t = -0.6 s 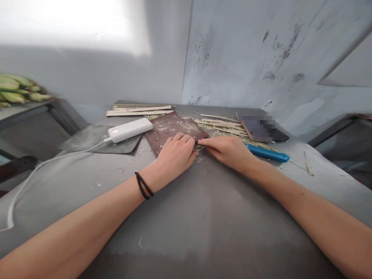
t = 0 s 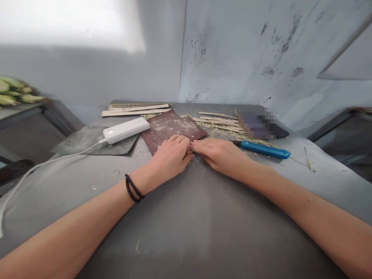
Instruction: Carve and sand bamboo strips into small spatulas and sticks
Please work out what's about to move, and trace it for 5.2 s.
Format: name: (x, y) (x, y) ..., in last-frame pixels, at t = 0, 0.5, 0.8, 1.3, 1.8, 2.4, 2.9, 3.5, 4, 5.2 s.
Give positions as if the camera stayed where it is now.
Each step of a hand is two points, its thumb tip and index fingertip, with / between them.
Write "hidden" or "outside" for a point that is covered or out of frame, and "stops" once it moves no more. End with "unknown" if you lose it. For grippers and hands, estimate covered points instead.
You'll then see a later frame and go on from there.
left hand: (192, 154)/(187, 157) (192, 154)/(186, 157) (192, 153)/(186, 156) (194, 154)/(190, 151) (193, 154)/(190, 149) (193, 154)/(189, 149) (192, 155)/(189, 149) (192, 155)/(188, 149) (193, 155)/(189, 151) (193, 154)/(187, 154)
right hand: (204, 150)/(191, 148) (204, 152)/(189, 148) (212, 146)/(198, 140) (209, 145)/(199, 142) (213, 143)/(203, 138) (205, 151)/(189, 146) (205, 150)/(189, 146) (205, 151)/(190, 146) (208, 149)/(193, 144) (209, 148)/(199, 141)

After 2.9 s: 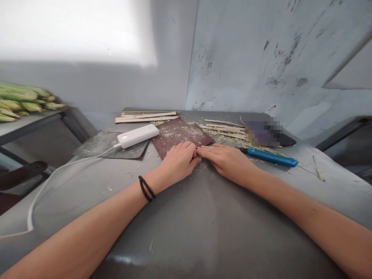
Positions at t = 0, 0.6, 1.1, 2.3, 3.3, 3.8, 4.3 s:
right hand: (212, 157)/(197, 152) (212, 157)/(198, 152) (215, 155)/(201, 150) (216, 154)/(206, 147) (217, 154)/(206, 149) (217, 154)/(207, 150) (218, 152)/(206, 151)

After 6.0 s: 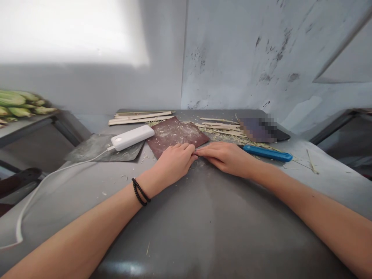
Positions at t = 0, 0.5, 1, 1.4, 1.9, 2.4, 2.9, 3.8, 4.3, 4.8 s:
carved flat bamboo strip: (197, 155) (197, 155) (197, 155) (197, 155) (197, 155) (197, 156) (197, 157) (197, 158) (198, 154) (191, 145)
small folded sandpaper piece: hidden hidden (204, 151) (204, 153) (204, 154) (201, 156) (205, 153) (200, 155) (209, 147) (225, 129)
left hand: (195, 162)/(192, 156) (196, 162)/(193, 158) (195, 161)/(192, 157) (194, 163)/(192, 156) (195, 162)/(192, 156) (195, 162)/(192, 156) (195, 163)/(192, 156) (195, 163)/(193, 157) (195, 161)/(191, 155) (188, 148)/(179, 156)
right hand: (207, 157)/(194, 158) (207, 158)/(194, 161) (210, 152)/(198, 152) (206, 157)/(195, 158) (211, 154)/(202, 155) (209, 158)/(200, 161) (212, 157)/(202, 158) (208, 158)/(198, 160) (212, 149)/(207, 150) (224, 127)/(219, 125)

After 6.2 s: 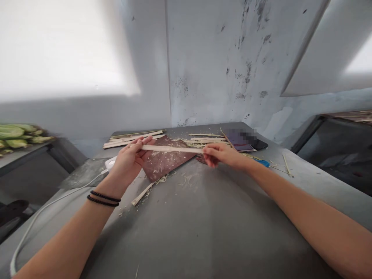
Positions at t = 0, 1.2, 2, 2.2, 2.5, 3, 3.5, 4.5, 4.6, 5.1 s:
carved flat bamboo strip: (173, 150) (184, 144) (182, 153) (180, 158) (182, 160) (209, 154) (215, 124) (256, 111) (256, 112) (202, 131)
large reddish-brown sandpaper sheet: (164, 157) (164, 157) (164, 157) (164, 157) (164, 157) (164, 157) (164, 157) (170, 150) (176, 156) (171, 166)
left hand: (143, 136)/(145, 136) (129, 136)/(159, 139) (128, 136)/(158, 135) (126, 136)/(156, 136) (135, 138)/(164, 142) (170, 150)/(179, 154) (179, 179)/(176, 166) (161, 171)/(174, 159) (167, 178)/(180, 169) (223, 206)/(211, 184)
right hand: (201, 152)/(207, 159) (216, 139)/(221, 149) (214, 142)/(221, 152) (210, 144)/(218, 154) (211, 141)/(218, 150) (193, 162)/(194, 172) (196, 140)/(199, 146) (222, 118)/(221, 126) (218, 121)/(216, 128) (188, 156)/(193, 163)

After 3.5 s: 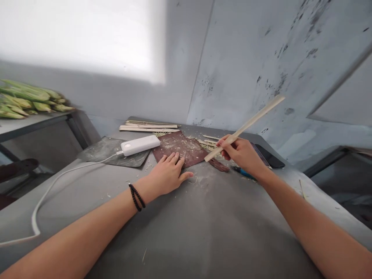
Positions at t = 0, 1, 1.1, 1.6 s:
carved flat bamboo strip: (242, 129) (295, 124) (295, 126) (224, 133)
large reddish-brown sandpaper sheet: (180, 149) (189, 145) (193, 152) (185, 160)
left hand: (189, 175)/(188, 162) (176, 163)/(189, 154) (179, 171)/(193, 165) (232, 212)/(221, 188)
right hand: (217, 141)/(218, 148) (253, 125)/(247, 132) (248, 127)/(241, 134) (204, 155)/(207, 163)

